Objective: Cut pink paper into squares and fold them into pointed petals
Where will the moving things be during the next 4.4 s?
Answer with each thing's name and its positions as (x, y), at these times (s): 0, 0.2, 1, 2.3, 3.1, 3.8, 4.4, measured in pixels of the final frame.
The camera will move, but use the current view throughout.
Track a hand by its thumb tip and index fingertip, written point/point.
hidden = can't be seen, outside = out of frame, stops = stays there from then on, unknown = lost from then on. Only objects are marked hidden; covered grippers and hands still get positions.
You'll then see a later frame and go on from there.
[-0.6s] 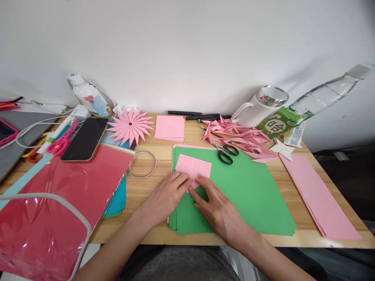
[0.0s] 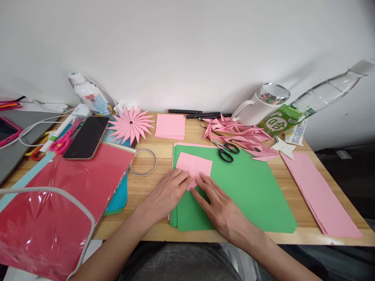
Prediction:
pink origami paper square: (193, 169) (193, 169) (193, 169) (195, 180) (193, 175) stops
left hand: (192, 189)/(195, 183) (192, 188)/(195, 184) (195, 188)/(193, 187) (184, 187)/(188, 182) (190, 188)/(192, 181) (186, 189)/(192, 183) (184, 189)/(190, 182)
right hand: (206, 203)/(191, 190) (205, 202)/(190, 191) (217, 187)/(201, 183) (201, 198)/(195, 198) (197, 181)/(195, 184) (186, 212)/(184, 191) (191, 211)/(186, 190)

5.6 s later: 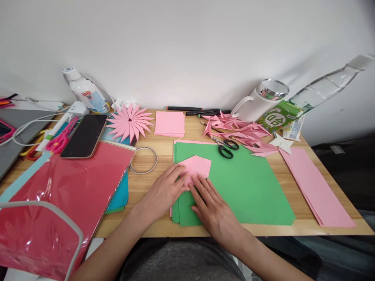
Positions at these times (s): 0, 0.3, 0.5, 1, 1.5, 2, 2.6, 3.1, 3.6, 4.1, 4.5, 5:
pink origami paper square: (193, 170) (194, 170) (194, 169) (193, 169) (195, 170) (195, 178) (191, 179) stops
right hand: (193, 206)/(187, 186) (194, 205)/(187, 186) (194, 202)/(188, 186) (200, 199)/(193, 187) (220, 179)/(213, 171) (215, 181)/(205, 179) (200, 189)/(196, 190) (208, 203)/(190, 189) (189, 217)/(187, 189) stops

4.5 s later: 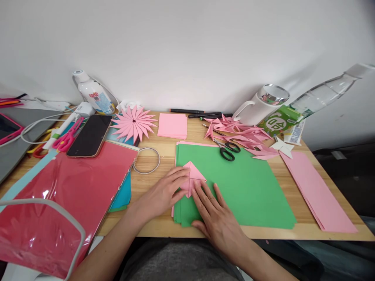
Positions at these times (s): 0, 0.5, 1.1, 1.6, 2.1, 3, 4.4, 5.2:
left hand: (188, 192)/(195, 182) (189, 192)/(196, 175) (185, 189)/(193, 173) (189, 192)/(195, 172) (191, 194)/(195, 172) (194, 195)/(197, 193) (189, 224)/(192, 201) (185, 211)/(189, 195)
right hand: (191, 219)/(190, 192) (190, 218)/(189, 191) (190, 219)/(189, 191) (191, 220)/(189, 191) (190, 221)/(189, 191) (213, 192)/(203, 181) (190, 187)/(186, 180) (192, 189)/(182, 177)

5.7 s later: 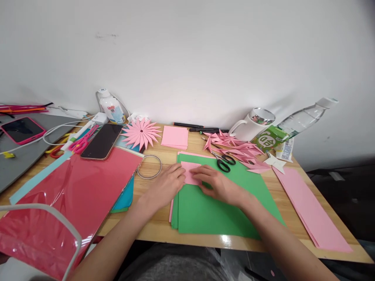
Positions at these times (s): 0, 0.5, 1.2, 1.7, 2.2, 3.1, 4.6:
left hand: (185, 183)/(186, 181) (186, 187)/(188, 185) (184, 189)/(189, 185) (181, 190)/(189, 181) (180, 191)/(189, 180) (195, 203)/(192, 188) (204, 209)/(194, 187)
right hand: (200, 185)/(191, 182) (199, 189)/(191, 181) (194, 177)/(194, 178) (194, 175)/(195, 178) (194, 175)/(194, 176) (194, 175)/(194, 177) (196, 171)/(196, 175)

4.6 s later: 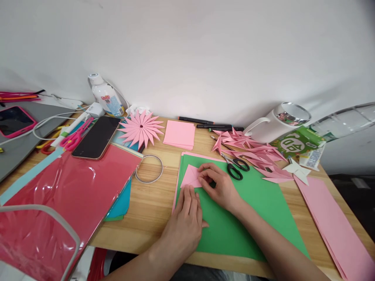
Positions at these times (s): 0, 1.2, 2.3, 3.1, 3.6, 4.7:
pink origami paper square: (191, 177) (192, 177) (191, 178) (192, 177) (195, 177) (197, 192)
left hand: (208, 221)/(198, 195) (176, 183)/(184, 171) (205, 214)/(202, 199) (206, 214)/(199, 191) (207, 217)/(205, 192) (189, 217)/(192, 204)
right hand: (201, 178)/(201, 183) (202, 179)/(201, 182) (202, 179)/(201, 183) (201, 181)/(200, 182) (209, 183)/(209, 183) (200, 181)/(198, 178)

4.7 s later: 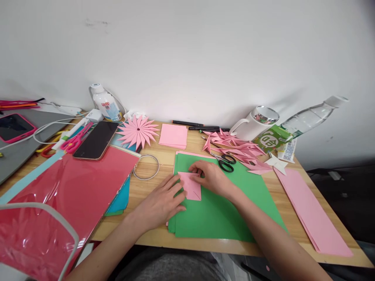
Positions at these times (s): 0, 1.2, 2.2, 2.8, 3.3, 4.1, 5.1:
left hand: (184, 207)/(186, 196) (186, 200)/(189, 186) (187, 199)/(188, 188) (187, 198)/(187, 186) (182, 197)/(188, 190) (185, 198)/(189, 192) (185, 199)/(193, 187)
right hand: (193, 176)/(191, 174) (194, 183)/(185, 175) (192, 191)/(182, 177) (198, 188)/(187, 185) (197, 187)/(188, 186) (199, 189)/(191, 189) (191, 182)/(177, 175)

